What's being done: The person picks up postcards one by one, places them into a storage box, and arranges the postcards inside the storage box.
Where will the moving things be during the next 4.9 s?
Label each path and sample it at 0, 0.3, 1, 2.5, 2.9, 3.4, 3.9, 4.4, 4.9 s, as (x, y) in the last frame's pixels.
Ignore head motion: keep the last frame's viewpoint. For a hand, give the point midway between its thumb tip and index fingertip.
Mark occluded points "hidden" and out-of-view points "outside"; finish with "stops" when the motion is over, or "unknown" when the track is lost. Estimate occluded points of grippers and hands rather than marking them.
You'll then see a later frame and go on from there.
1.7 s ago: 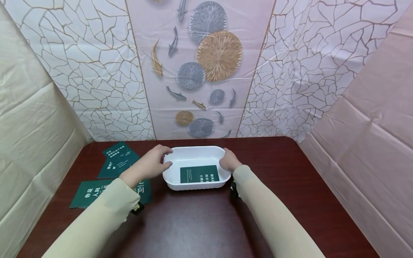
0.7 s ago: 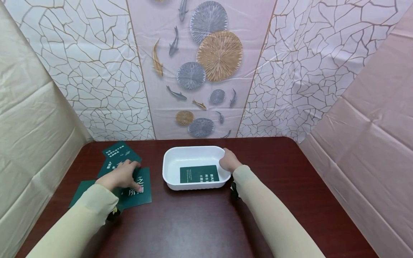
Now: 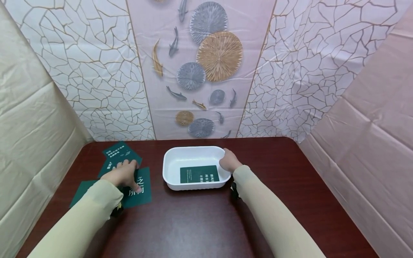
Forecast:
green postcard reading 心之所向: (136, 189) (135, 189) (135, 189) (136, 190) (140, 188) (148, 176) (160, 162) (172, 158) (185, 159)
left hand: (145, 178) (145, 178) (145, 177) (138, 170) (138, 168) (143, 162) (151, 155) (161, 154) (174, 154)

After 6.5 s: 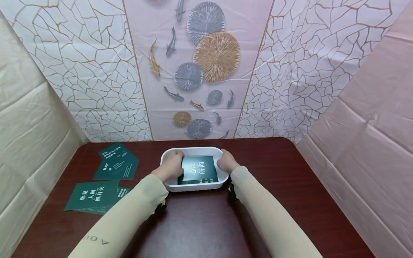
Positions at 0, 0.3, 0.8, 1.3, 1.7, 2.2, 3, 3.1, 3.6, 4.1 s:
left hand: (188, 161) (189, 164) (190, 170) (191, 172) (190, 173) (190, 168) (144, 152) (139, 153) (121, 158) (130, 161)

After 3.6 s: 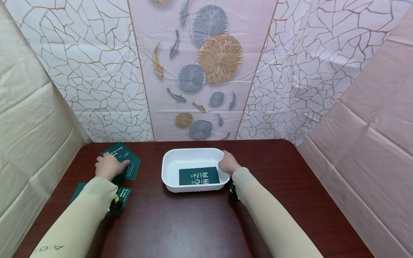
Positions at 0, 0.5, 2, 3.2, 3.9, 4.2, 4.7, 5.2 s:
green postcard with small text and drawing: (122, 157) (122, 158) (126, 161) (130, 163) (131, 164) (133, 165) (133, 165) (135, 160)
left hand: (123, 158) (131, 161) (125, 160) (128, 159) (127, 160) (126, 158) (123, 154) (123, 151)

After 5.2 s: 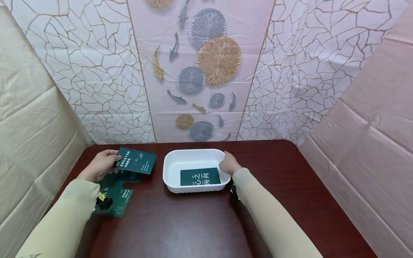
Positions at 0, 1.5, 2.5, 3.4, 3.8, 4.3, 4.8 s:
green postcard with small text and drawing: (136, 161) (169, 156) (190, 161) (197, 164) (199, 167) (200, 171) (200, 172)
left hand: (125, 152) (160, 146) (183, 151) (192, 157) (193, 162) (194, 166) (194, 166)

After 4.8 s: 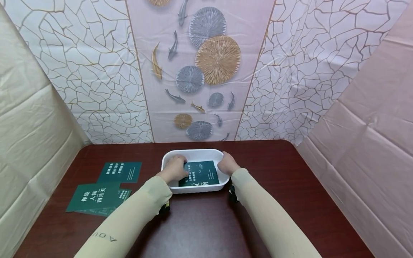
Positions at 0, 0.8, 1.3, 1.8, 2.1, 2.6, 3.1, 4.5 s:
left hand: (193, 166) (195, 169) (197, 172) (196, 175) (195, 175) (191, 169) (154, 167) (102, 177)

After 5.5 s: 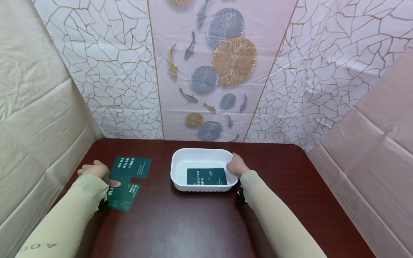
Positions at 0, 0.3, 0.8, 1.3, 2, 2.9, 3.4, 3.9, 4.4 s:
green postcard reading 你是人间四月天: (112, 189) (113, 190) (108, 190) (108, 189) (118, 186) (136, 169) (162, 161) (190, 163) (202, 168)
left hand: (112, 171) (111, 172) (108, 172) (109, 173) (117, 174) (133, 155) (156, 149) (182, 152) (196, 156)

